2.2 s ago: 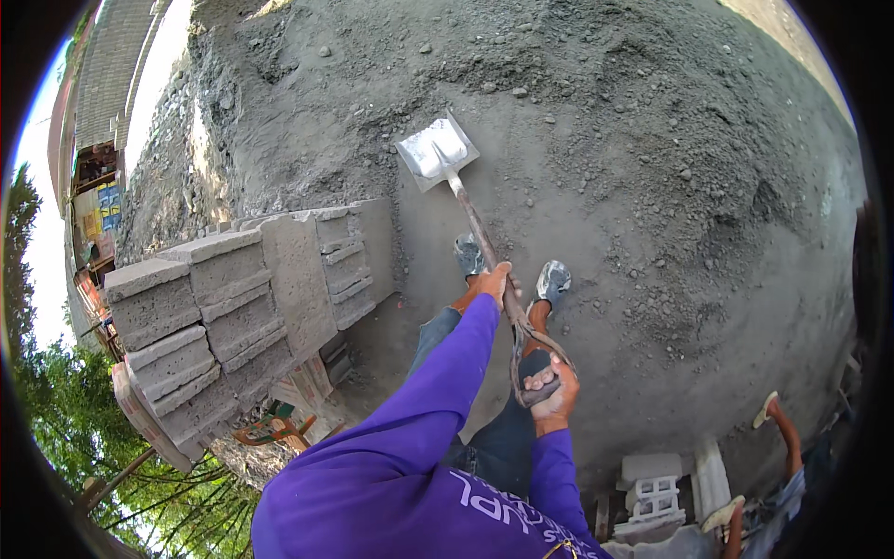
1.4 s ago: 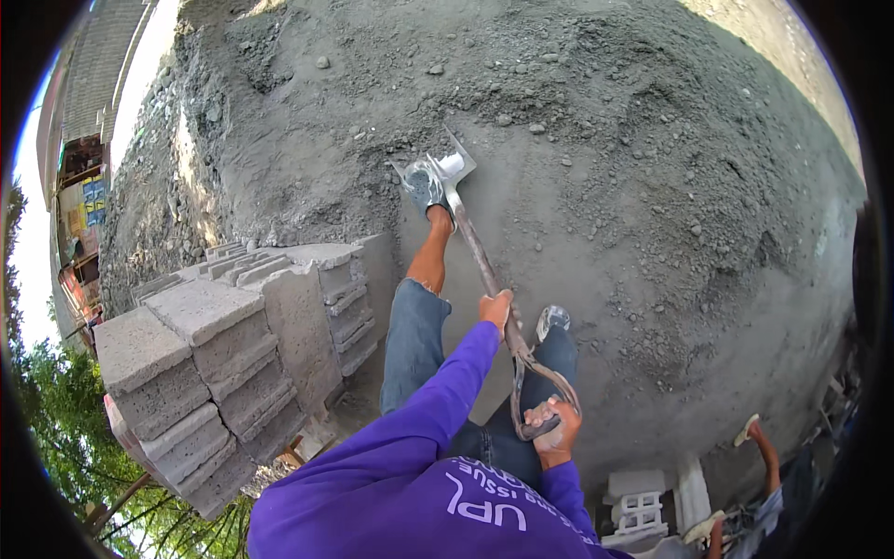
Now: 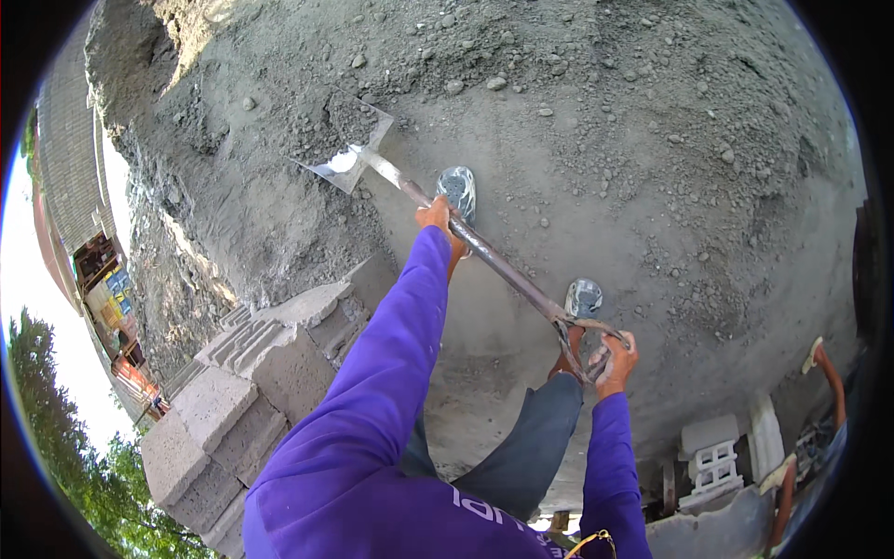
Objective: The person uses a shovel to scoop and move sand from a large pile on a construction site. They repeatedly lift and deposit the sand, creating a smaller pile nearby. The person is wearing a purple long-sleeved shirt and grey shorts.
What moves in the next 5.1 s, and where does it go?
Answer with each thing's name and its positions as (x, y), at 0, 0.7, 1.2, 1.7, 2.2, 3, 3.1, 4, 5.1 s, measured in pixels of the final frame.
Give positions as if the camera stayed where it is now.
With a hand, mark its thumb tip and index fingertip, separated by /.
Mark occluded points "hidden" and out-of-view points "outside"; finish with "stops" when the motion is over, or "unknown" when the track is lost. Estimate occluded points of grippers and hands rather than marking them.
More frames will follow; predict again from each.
metal shovel with D-handle: (482, 247) (566, 361) (533, 352) (472, 208) (485, 157) (475, 225) (504, 210) (593, 357) (626, 216)
left hand: (438, 198)/(436, 204) (564, 315)/(559, 316) (552, 353)/(550, 353) (489, 199)/(488, 203) (500, 155)/(504, 167) (470, 168)/(460, 171) (516, 180)/(497, 180) (589, 353)/(582, 352) (605, 159)/(596, 172)
right hand: (607, 338)/(612, 340) (649, 493)/(648, 492) (604, 496)/(604, 499) (580, 342)/(583, 349) (627, 268)/(630, 276) (597, 402)/(596, 407) (603, 418)/(600, 423) (599, 488)/(603, 487) (693, 369)/(693, 371)

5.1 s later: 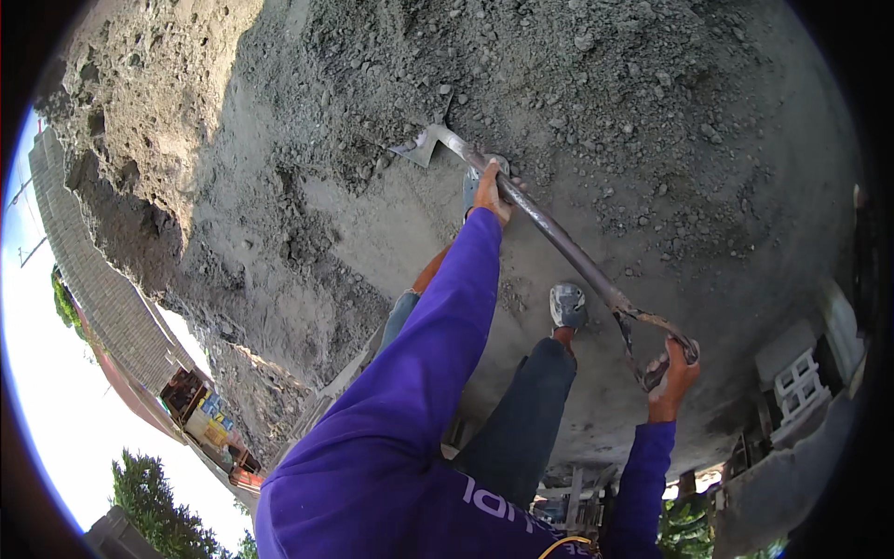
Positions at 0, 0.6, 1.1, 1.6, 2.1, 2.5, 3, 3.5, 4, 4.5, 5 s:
metal shovel with D-handle: (536, 214) (517, 232) (557, 376) (494, 359) (475, 239) (461, 261) (502, 269) (563, 371) (503, 333) (498, 186) (476, 210)
left hand: (505, 168)/(511, 179) (539, 234)/(514, 228) (560, 332)/(555, 332) (520, 352)/(519, 352) (500, 244)/(504, 245) (446, 212)/(449, 217) (526, 288)/(506, 286) (569, 338)/(564, 336) (530, 333)/(529, 336) (535, 206)/(536, 214) (471, 174)/(470, 179)
right hand: (673, 336)/(674, 338) (609, 418)/(607, 421) (638, 495)/(639, 495) (562, 460)/(569, 463) (593, 325)/(597, 330) (577, 369)/(580, 369) (599, 447)/(596, 445) (630, 499)/(627, 500) (570, 464)/(573, 470) (622, 294)/(623, 301) (612, 363)/(612, 364)

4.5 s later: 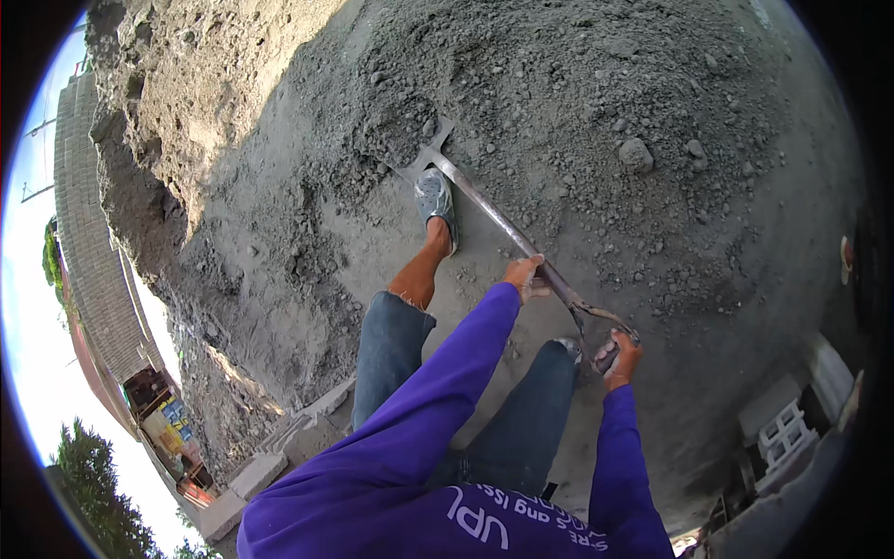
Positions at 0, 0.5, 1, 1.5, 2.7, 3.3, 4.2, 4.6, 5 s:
metal shovel with D-handle: (508, 229) (485, 251) (550, 241) (529, 380) (462, 249) (484, 258) (410, 307) (411, 304) (377, 245)
left hand: (540, 250)/(539, 260) (482, 219)/(480, 224) (568, 271)/(542, 263) (532, 348)/(529, 348) (480, 250)/(486, 261) (510, 279)/(494, 281) (447, 301)/(448, 305) (456, 306)/(457, 311) (416, 244)/(420, 250)
right hand: (616, 331)/(617, 338) (607, 395)/(607, 397) (580, 464)/(578, 466) (627, 507)/(629, 506) (592, 328)/(595, 328) (616, 446)/(614, 453) (502, 392)/(511, 395) (507, 407)/(514, 423) (470, 322)/(477, 324)

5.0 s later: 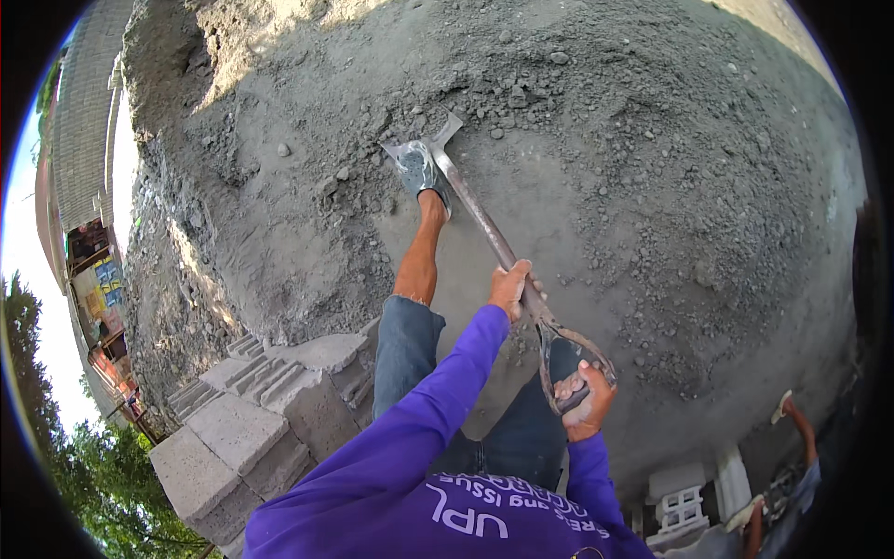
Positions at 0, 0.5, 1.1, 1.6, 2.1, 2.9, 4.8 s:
metal shovel with D-handle: (499, 245) (492, 255) (609, 259) (581, 352) (487, 297) (496, 197) (578, 324)
left hand: (527, 257)/(523, 261) (482, 211)/(480, 216) (630, 286)/(611, 273) (595, 348)/(587, 346) (519, 306)/(516, 307) (504, 184)/(511, 192) (578, 298)/(575, 302)
right hand: (585, 369)/(587, 371) (597, 383)/(599, 385) (614, 462)/(607, 470) (654, 510)/(651, 513) (565, 408)/(573, 411) (649, 266)/(647, 271) (740, 416)/(746, 411)

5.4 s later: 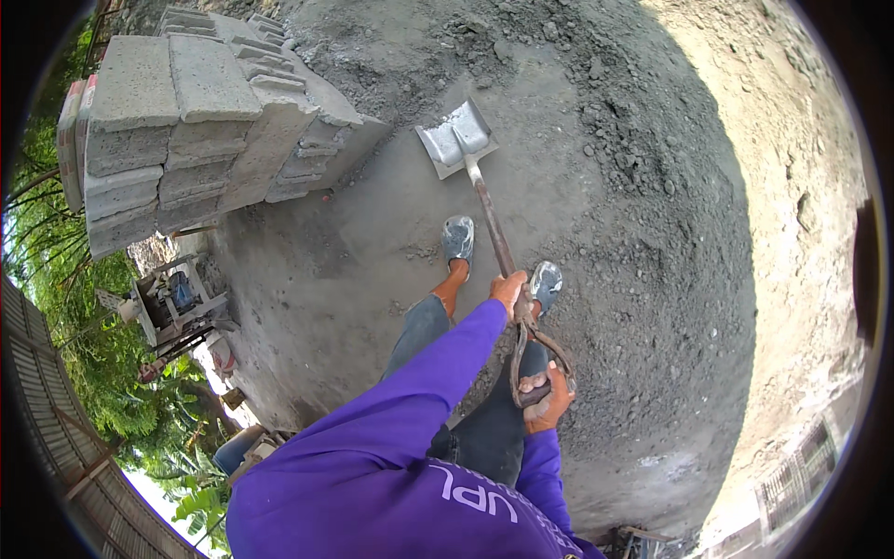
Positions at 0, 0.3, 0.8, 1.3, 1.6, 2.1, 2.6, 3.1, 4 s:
metal shovel with D-handle: (501, 250) (503, 259) (498, 183) (530, 159) (521, 180) (499, 178) (429, 194) (528, 337) (443, 256)
left hand: (526, 273)/(522, 276) (530, 293)/(526, 296) (524, 200)/(522, 206) (560, 174)/(563, 184) (509, 162)/(507, 181) (497, 151)/(495, 158) (435, 160)/(430, 163) (523, 357)/(518, 339) (456, 276)/(451, 276)
right hand: (551, 365)/(552, 371) (555, 388)/(558, 392) (568, 275)/(574, 279) (633, 229)/(633, 232) (626, 274)/(625, 276) (599, 322)/(598, 321) (505, 338)/(501, 339) (418, 467)/(422, 461) (451, 379)/(452, 389)

